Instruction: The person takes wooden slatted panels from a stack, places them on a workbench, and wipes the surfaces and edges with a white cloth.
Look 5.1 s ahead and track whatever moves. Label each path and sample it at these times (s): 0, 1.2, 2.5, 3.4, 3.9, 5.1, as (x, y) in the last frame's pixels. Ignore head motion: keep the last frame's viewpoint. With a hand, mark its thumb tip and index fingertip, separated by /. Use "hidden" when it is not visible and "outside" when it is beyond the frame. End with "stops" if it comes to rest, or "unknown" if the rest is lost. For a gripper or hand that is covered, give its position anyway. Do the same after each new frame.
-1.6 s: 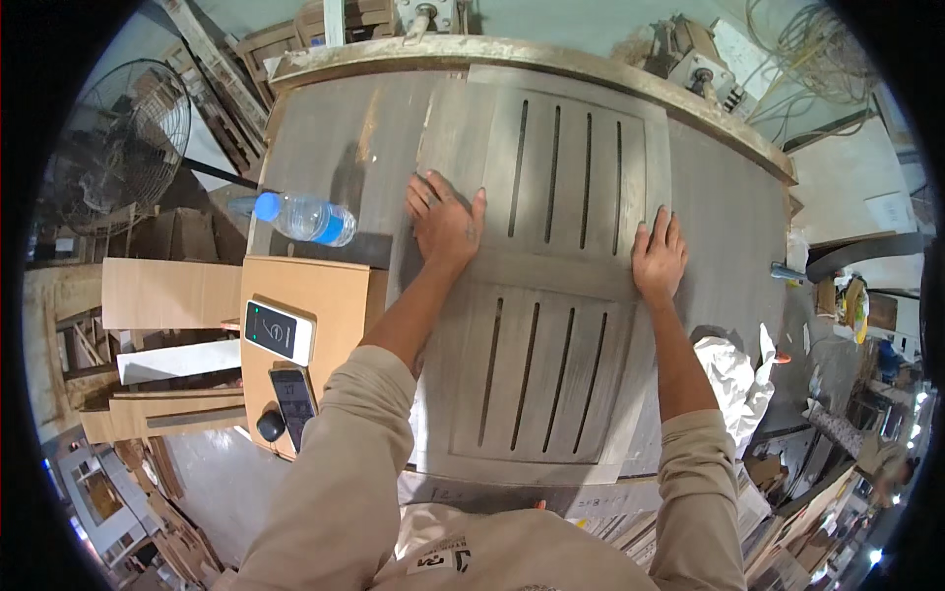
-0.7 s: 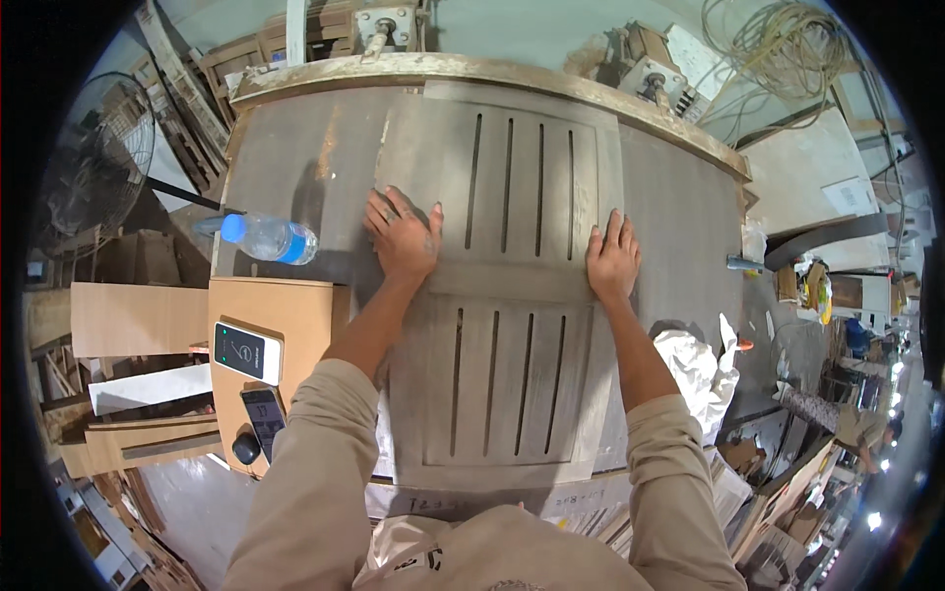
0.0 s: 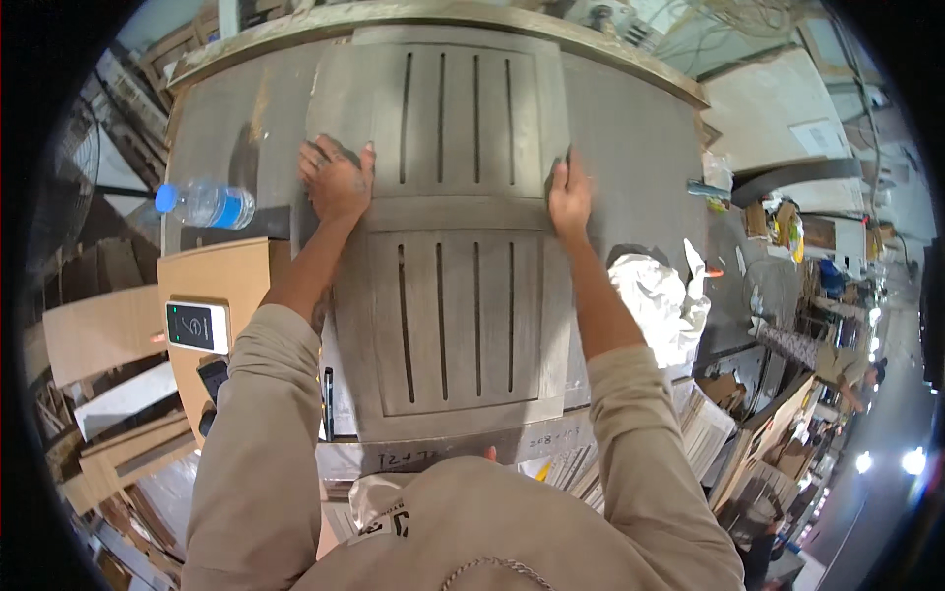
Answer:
slatted wooden panel: (458, 214) (449, 203) (449, 203) (449, 203) (456, 210) (405, 400)
left hand: (367, 147)/(317, 135) (371, 430)/(360, 413) (344, 411)/(338, 398) (343, 413)/(335, 400) (357, 401)/(345, 387) outside
right hand: (554, 171)/(572, 153) (531, 317)/(563, 311) (564, 335)/(570, 330) (538, 308)/(569, 296) (590, 365)/(591, 363) (442, 479)/(452, 457)

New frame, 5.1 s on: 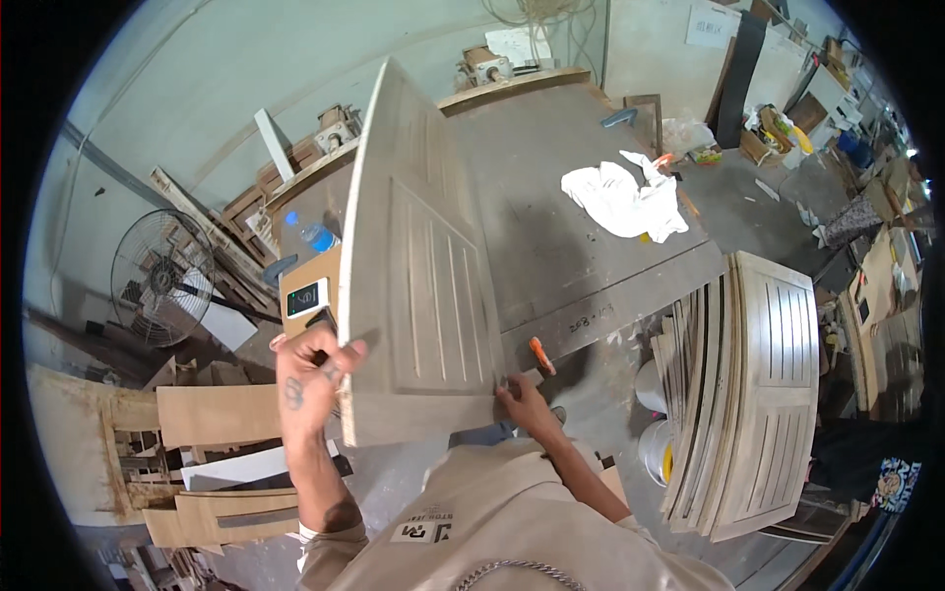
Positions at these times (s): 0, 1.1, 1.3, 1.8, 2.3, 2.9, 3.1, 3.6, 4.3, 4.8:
slatted wooden panel: (421, 259) (528, 274) (526, 265) (730, 207) outside outside outside outside stops
left hand: (359, 348)/(333, 371) (493, 311)/(503, 319) (498, 294)/(514, 316) (491, 189)/(552, 198) (574, 547)/(556, 530) (529, 573)/(527, 554) (540, 582)/(539, 566) (514, 527)/(523, 516) (436, 431)/(434, 426) (485, 426)/(482, 429)
right hand: (501, 389)/(512, 377) (502, 290)/(533, 283) (492, 300)/(522, 290) outside outside (428, 588)/(421, 573) outside/(437, 584) (443, 562)/(436, 555) (449, 531)/(445, 536) (677, 503)/(675, 505)

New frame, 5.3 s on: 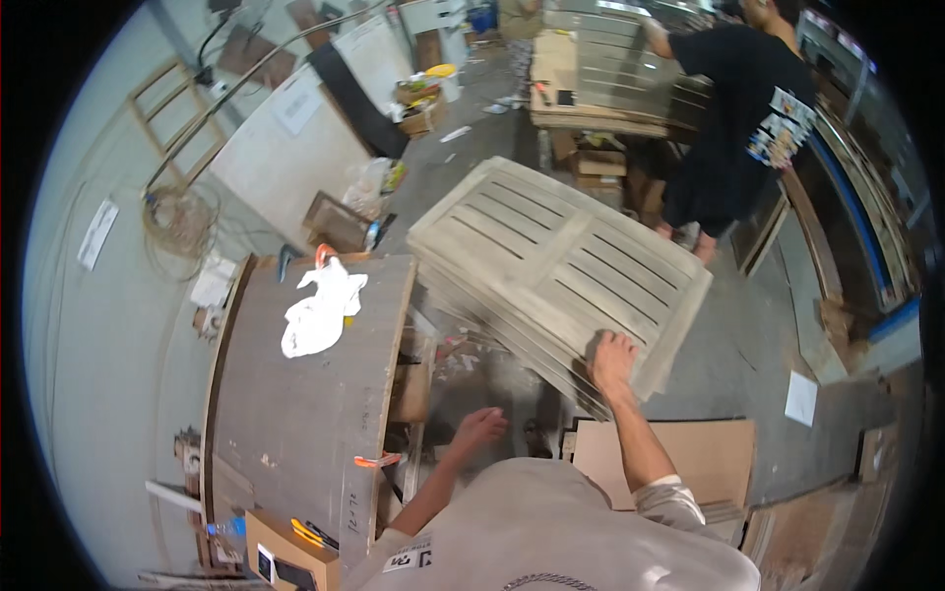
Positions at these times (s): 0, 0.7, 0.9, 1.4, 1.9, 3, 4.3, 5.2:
slatted wooden panel: (558, 259) (525, 286) (521, 284) (520, 294) (344, 361) (268, 429) stops
left hand: (498, 412)/(503, 415) (476, 377)/(485, 378) (459, 354)/(469, 351) (447, 351)/(463, 371) (323, 449)/(348, 456) (321, 489)/(303, 501) (321, 501)/(309, 510) (248, 460)/(240, 481)
right hand: (594, 361)/(608, 338) (594, 364)/(612, 340) (620, 361)/(641, 336) (621, 327)/(631, 339) (443, 330)/(460, 334) (327, 397)/(311, 373) (320, 400)/(311, 376) (264, 385)/(258, 370)

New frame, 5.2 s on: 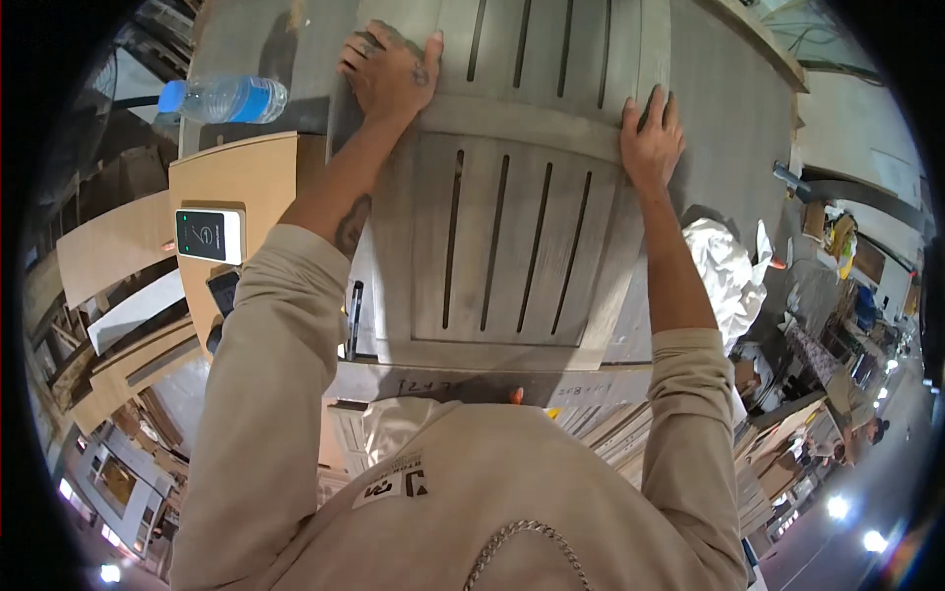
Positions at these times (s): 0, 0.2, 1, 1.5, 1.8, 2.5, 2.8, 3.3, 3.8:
slatted wooden panel: (524, 126) (514, 132) (518, 135) (525, 130) (528, 135) (532, 136) (533, 136) (506, 236) (489, 406)
left hand: (439, 42)/(370, 26) (444, 45)/(373, 30) (439, 47)/(374, 32) (434, 47)/(372, 31) (433, 53)/(373, 35) (447, 281)/(400, 246) (415, 312)/(378, 289) (303, 433)/(304, 441) outside
right hand: (632, 106)/(662, 92) (633, 109)/(662, 95) (636, 114)/(664, 97) (632, 112)/(660, 96) (634, 116)/(661, 100) (586, 355)/(611, 339) (588, 341)/(612, 325) (577, 395)/(588, 378) (474, 419)/(481, 408)

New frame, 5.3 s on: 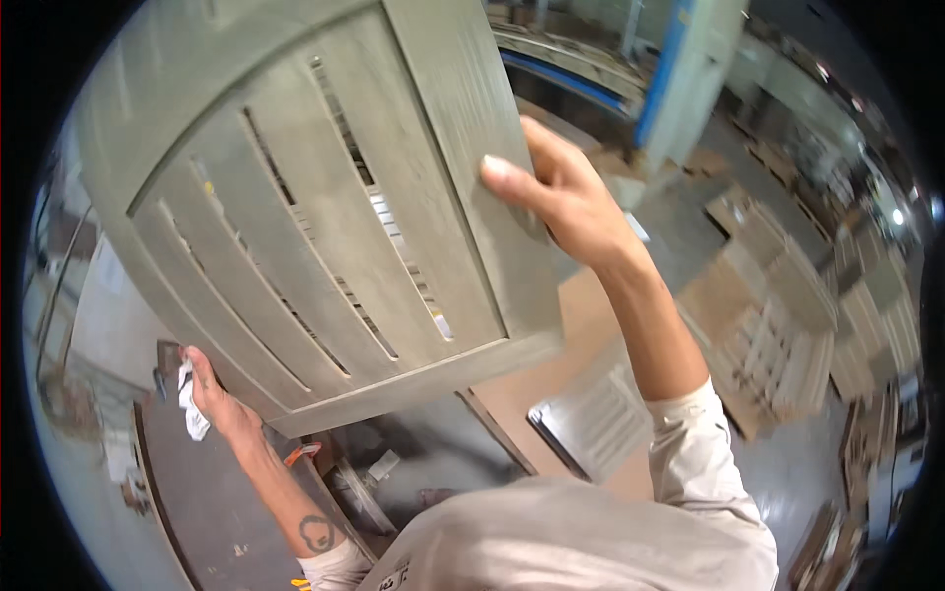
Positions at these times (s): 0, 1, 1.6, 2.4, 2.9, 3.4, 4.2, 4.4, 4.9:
slatted wooden panel: (317, 177) (350, 317) (237, 474) (263, 505) (275, 506) (274, 509) stops
white cloth: (192, 402) (192, 402) (192, 402) (192, 402) (204, 395) (215, 428) stops
left hand: (191, 355)/(203, 333) (264, 435)/(289, 461) (262, 562)/(290, 562) (302, 572)/(319, 573) (307, 560)/(326, 563) stops
right hand: (485, 162)/(473, 139) (555, 269)/(542, 259) (239, 392)/(255, 389) (240, 446)/(249, 434) (210, 384)/(208, 378) (231, 453)/(229, 454) (237, 469)/(230, 461) stops

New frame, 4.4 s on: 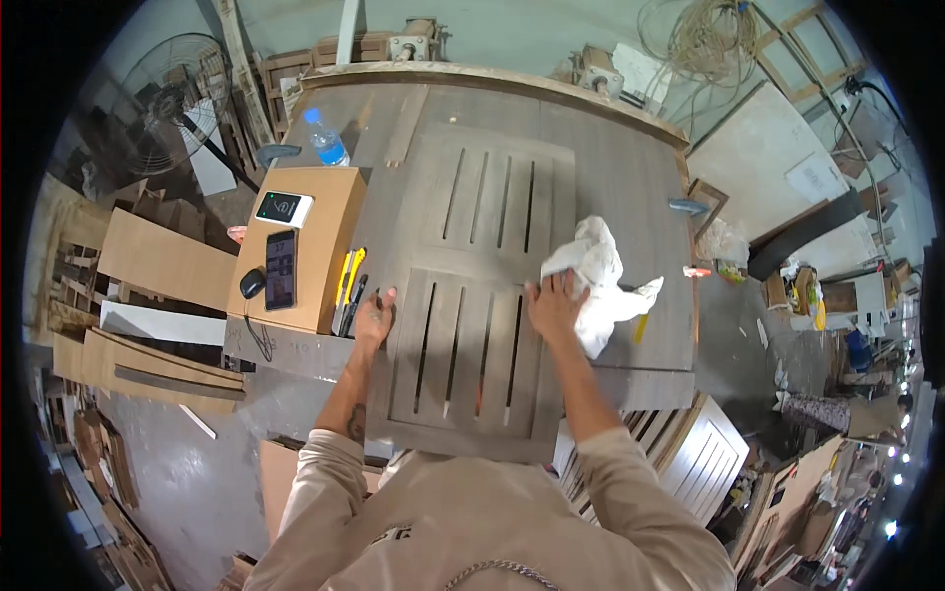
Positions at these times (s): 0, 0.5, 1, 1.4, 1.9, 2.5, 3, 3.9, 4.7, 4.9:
white cloth: (595, 281) (586, 278) (594, 284) (598, 277) (596, 298) (585, 310) (585, 320) (673, 289) (620, 281) (620, 281)
left hand: (390, 291)/(375, 297) (387, 294)/(371, 300) (391, 288)/(376, 294) (387, 291)/(370, 293) (376, 305)/(371, 320) (377, 310)/(371, 325) (380, 306)/(375, 320) (361, 406)/(347, 409) (368, 413)/(367, 418) (366, 412)/(365, 415)
right hand: (529, 284)/(548, 271) (526, 294)/(544, 282) (532, 289)/(548, 278) (562, 294)/(568, 283) (641, 257)/(651, 248) (540, 297)/(545, 281) (536, 303)/(541, 288) (707, 281)/(722, 274) (529, 434)/(555, 424) (528, 435)/(553, 426)

